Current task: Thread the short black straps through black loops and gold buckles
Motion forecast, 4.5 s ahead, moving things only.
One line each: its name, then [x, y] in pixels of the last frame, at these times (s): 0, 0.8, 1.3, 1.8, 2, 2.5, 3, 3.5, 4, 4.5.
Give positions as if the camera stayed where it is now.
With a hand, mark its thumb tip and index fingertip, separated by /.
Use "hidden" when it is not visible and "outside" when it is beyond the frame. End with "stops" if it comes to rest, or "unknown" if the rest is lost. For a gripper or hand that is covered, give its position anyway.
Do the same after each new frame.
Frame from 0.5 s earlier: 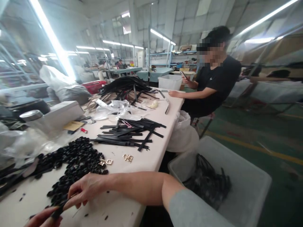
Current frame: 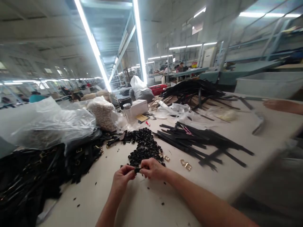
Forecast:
short black strap with gold buckle: [137, 170] [133, 164] [136, 168] [135, 167] [135, 167] [138, 167] [133, 165] [125, 160] [128, 157] [127, 160]
left hand: [136, 170]/[135, 171] [136, 171]/[135, 169] [134, 170]/[132, 167] [136, 169]/[132, 168] [136, 169]/[132, 169] [137, 169]/[135, 167] [139, 168]/[137, 166] [133, 165]/[131, 166] [134, 166]/[134, 167] [127, 161]/[126, 163]
right hand: [140, 172]/[142, 174] [140, 171]/[138, 167] [137, 171]/[136, 167] [139, 168]/[138, 168] [140, 168]/[138, 167] [139, 169]/[138, 167] [140, 165]/[135, 158] [138, 167]/[133, 159] [136, 169]/[134, 172] [139, 168]/[138, 173]

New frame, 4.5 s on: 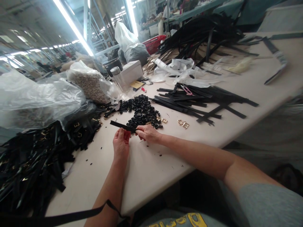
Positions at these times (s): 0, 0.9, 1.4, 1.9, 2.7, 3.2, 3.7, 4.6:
short black strap with gold buckle: [124, 127] [124, 127] [102, 133] hidden hidden hidden hidden hidden
short black strap: hidden hidden hidden hidden [170, 103] [156, 104] [137, 129] [134, 133]
left hand: [123, 128]/[124, 130] [133, 130]/[132, 131] [111, 129]/[112, 131] [31, 165]/[38, 161] [131, 132]/[131, 130] [127, 129]/[127, 127] [126, 129]/[126, 127] [124, 130]/[131, 135]
right hand: [137, 132]/[137, 136] [136, 133]/[139, 138] [137, 130]/[137, 128] [138, 128]/[137, 130] [168, 106]/[168, 106] [158, 104]/[159, 107] [143, 125]/[146, 128] [140, 138]/[141, 139]

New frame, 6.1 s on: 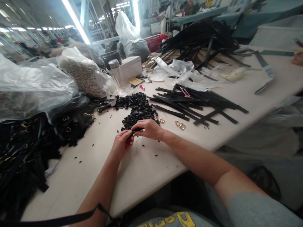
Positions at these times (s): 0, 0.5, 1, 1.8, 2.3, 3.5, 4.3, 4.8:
short black strap: [135, 131] [134, 129] [134, 130] [135, 127] [139, 127] [154, 124] [151, 126] [149, 128]
small black loop: hidden hidden hidden hidden hidden [112, 129] [125, 130] [130, 129]
left hand: [132, 131]/[131, 134] [126, 129]/[127, 133] [130, 130]/[130, 133] [129, 132]/[126, 127] [132, 133]/[132, 135] [113, 126]/[114, 129] [126, 129]/[123, 129] [130, 130]/[126, 131]
right hand: [133, 135]/[131, 131] [135, 132]/[134, 128] [135, 132]/[135, 132] [137, 128]/[138, 127] [137, 128]/[138, 128] [138, 124]/[141, 125] [137, 127]/[139, 127] [136, 128]/[138, 129]

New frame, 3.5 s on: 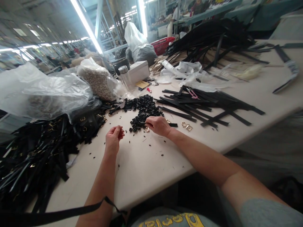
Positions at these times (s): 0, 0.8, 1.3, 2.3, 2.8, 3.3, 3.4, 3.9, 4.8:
short black strap: [160, 125] [157, 126] [156, 128] [154, 128] [154, 128] [154, 128] [154, 128] [155, 130] [166, 117]
small black loop: [122, 129] [133, 130] [137, 129] [137, 129] [137, 129] [137, 128] [138, 129] [140, 128] hidden
left hand: [122, 126]/[123, 128] [134, 129]/[131, 129] [138, 130]/[134, 131] [138, 128]/[134, 128] [136, 128]/[134, 128] [137, 128]/[135, 128] [138, 129]/[136, 128] [144, 132]/[141, 131] [140, 131]/[139, 130]
right hand: [145, 124]/[148, 126] [144, 127]/[146, 128] [143, 129]/[145, 129] [142, 129]/[144, 129] [142, 129]/[144, 130] [142, 129]/[144, 131] [142, 129]/[144, 131] [139, 130]/[137, 124] [152, 112]/[156, 116]

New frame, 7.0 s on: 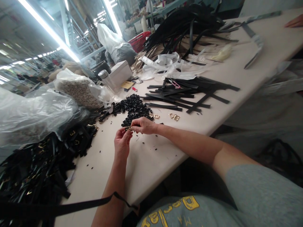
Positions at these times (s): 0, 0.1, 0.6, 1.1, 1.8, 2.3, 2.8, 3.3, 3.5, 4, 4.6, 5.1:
short black strap: [144, 127] [145, 127] [145, 126] [135, 129] [133, 130] [133, 129] [133, 129] [132, 129] [132, 129] [131, 130] [133, 129] [133, 131]

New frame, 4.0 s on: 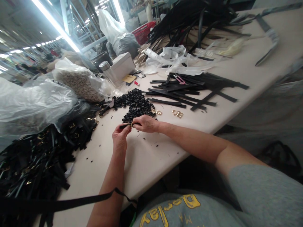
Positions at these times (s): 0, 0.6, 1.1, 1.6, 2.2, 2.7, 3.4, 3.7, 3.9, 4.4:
short black strap: [133, 125] [134, 124] [134, 126] [133, 126] [132, 127] [135, 128] [129, 112] [129, 113] [128, 113] [124, 113]
left hand: [130, 125]/[126, 125] [128, 125]/[129, 124] [133, 127]/[131, 123] [131, 126]/[131, 123] [130, 127]/[131, 124] [135, 129]/[134, 130] [134, 125]/[134, 124] [134, 126]/[134, 124] [122, 126]/[122, 125] [128, 129]/[128, 130]
right hand: [134, 126]/[134, 128] [134, 124]/[135, 125] [136, 127]/[137, 129] [137, 126]/[138, 129] [138, 126]/[137, 130] [135, 124]/[136, 124] [130, 124]/[133, 127] [133, 118]/[135, 122] [133, 117]/[136, 121] [133, 120]/[137, 123]

